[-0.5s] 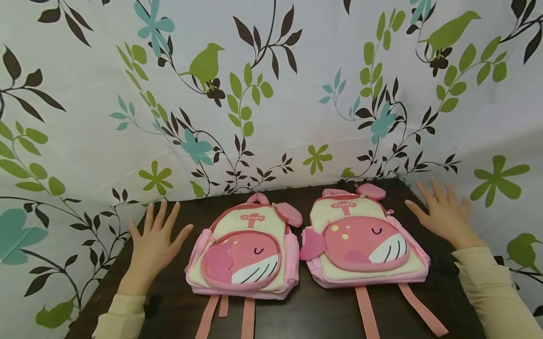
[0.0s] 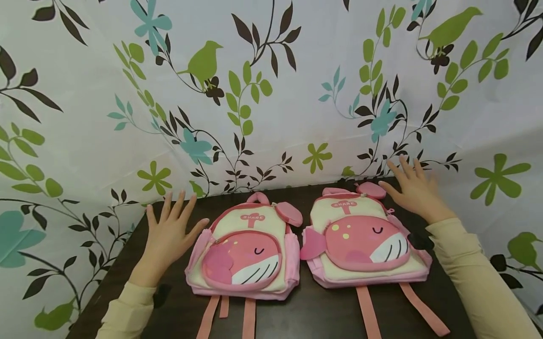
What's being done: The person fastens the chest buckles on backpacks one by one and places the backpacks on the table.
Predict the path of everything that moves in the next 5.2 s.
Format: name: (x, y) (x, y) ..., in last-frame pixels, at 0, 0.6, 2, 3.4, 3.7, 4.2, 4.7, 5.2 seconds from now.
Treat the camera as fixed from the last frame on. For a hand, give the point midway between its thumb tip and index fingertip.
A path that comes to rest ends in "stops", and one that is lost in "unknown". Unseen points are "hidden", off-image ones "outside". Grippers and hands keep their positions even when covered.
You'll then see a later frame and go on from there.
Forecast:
pink whale backpack: (244, 250) (244, 250) (244, 250) (247, 248) (248, 243) (255, 240) (266, 233) (271, 235)
left hand: (196, 211) (245, 227) (287, 284) (285, 279) (283, 269) (280, 258) (276, 247) (264, 241)
right hand: (386, 171) (327, 171) (282, 208) (271, 215) (271, 203) (273, 190) (277, 171) (270, 163)

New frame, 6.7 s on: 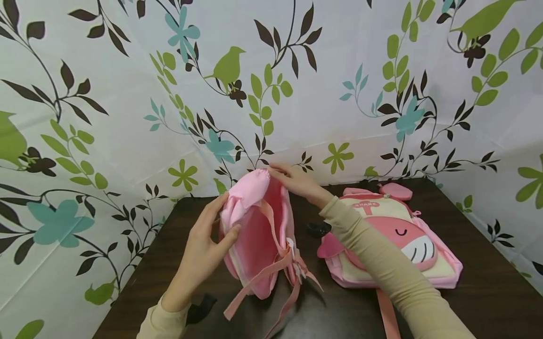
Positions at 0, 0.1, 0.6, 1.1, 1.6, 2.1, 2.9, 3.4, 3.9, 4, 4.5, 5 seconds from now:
pink whale backpack: (259, 233) (257, 232) (253, 233) (248, 233) (251, 235) (258, 237) (266, 244) stops
left hand: (230, 213) (229, 212) (223, 210) (210, 212) (208, 219) (210, 229) (216, 259) (215, 267) (215, 246) (222, 242) (261, 249) (266, 259)
right hand: (266, 169) (266, 171) (266, 184) (270, 210) (273, 230) (277, 232) unknown

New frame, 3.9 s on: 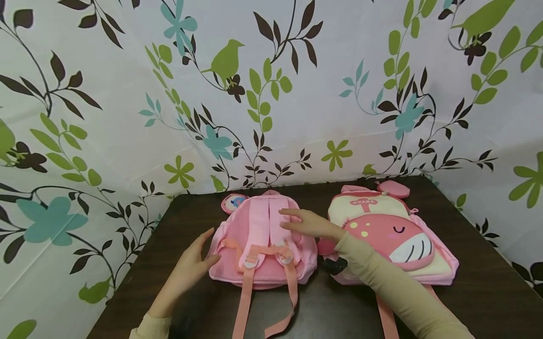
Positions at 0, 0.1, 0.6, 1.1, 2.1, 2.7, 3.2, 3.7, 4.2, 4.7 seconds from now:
left hand: (213, 244) (220, 241) (260, 247) (264, 257) (256, 253) (258, 243) (254, 242) (248, 237) stops
right hand: (278, 221) (280, 220) (283, 237) (285, 242) (285, 242) (282, 245) (270, 251) (267, 264) (266, 262) (269, 255)

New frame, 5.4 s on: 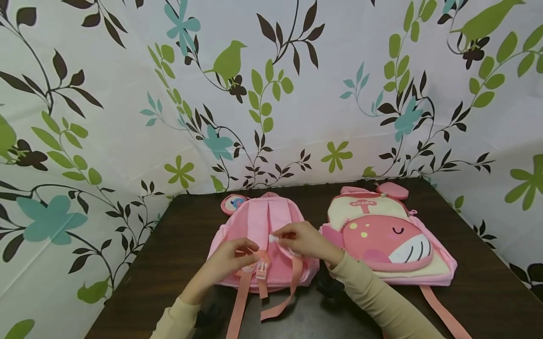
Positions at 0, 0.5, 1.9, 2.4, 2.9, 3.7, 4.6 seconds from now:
left hand: (256, 257) (262, 280) (250, 217) (255, 219) (262, 223) (268, 232) (267, 236)
right hand: (273, 242) (274, 238) (279, 217) (281, 216) (280, 217) (278, 226) (276, 235)

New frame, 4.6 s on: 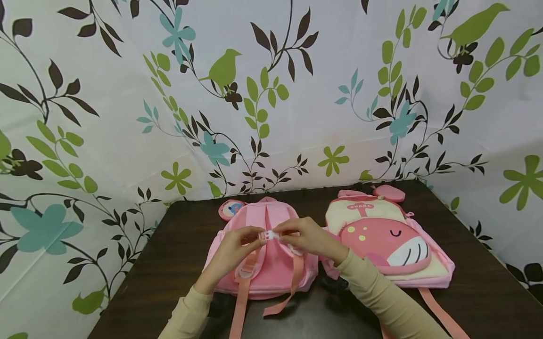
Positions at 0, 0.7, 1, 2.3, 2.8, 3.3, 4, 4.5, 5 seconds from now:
left hand: (264, 241) (264, 240) (264, 241) (268, 242) (268, 243) (268, 246) (266, 256) (266, 262) (255, 264)
right hand: (273, 239) (273, 240) (273, 240) (272, 243) (272, 244) (273, 245) (272, 256) (276, 265) (265, 267)

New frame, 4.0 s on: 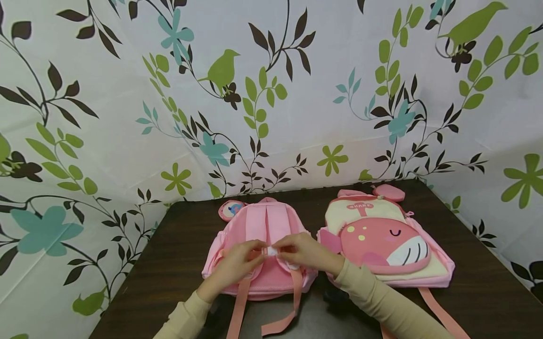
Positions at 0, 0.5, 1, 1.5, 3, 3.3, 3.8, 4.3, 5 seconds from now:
pink whale backpack: (263, 249) (262, 249) (252, 250) (243, 252) stops
left hand: (266, 256) (266, 263) (255, 264) unknown
right hand: (272, 257) (276, 265) (264, 267) (255, 268) (322, 223) (348, 228) (367, 249) (360, 277) (359, 280)

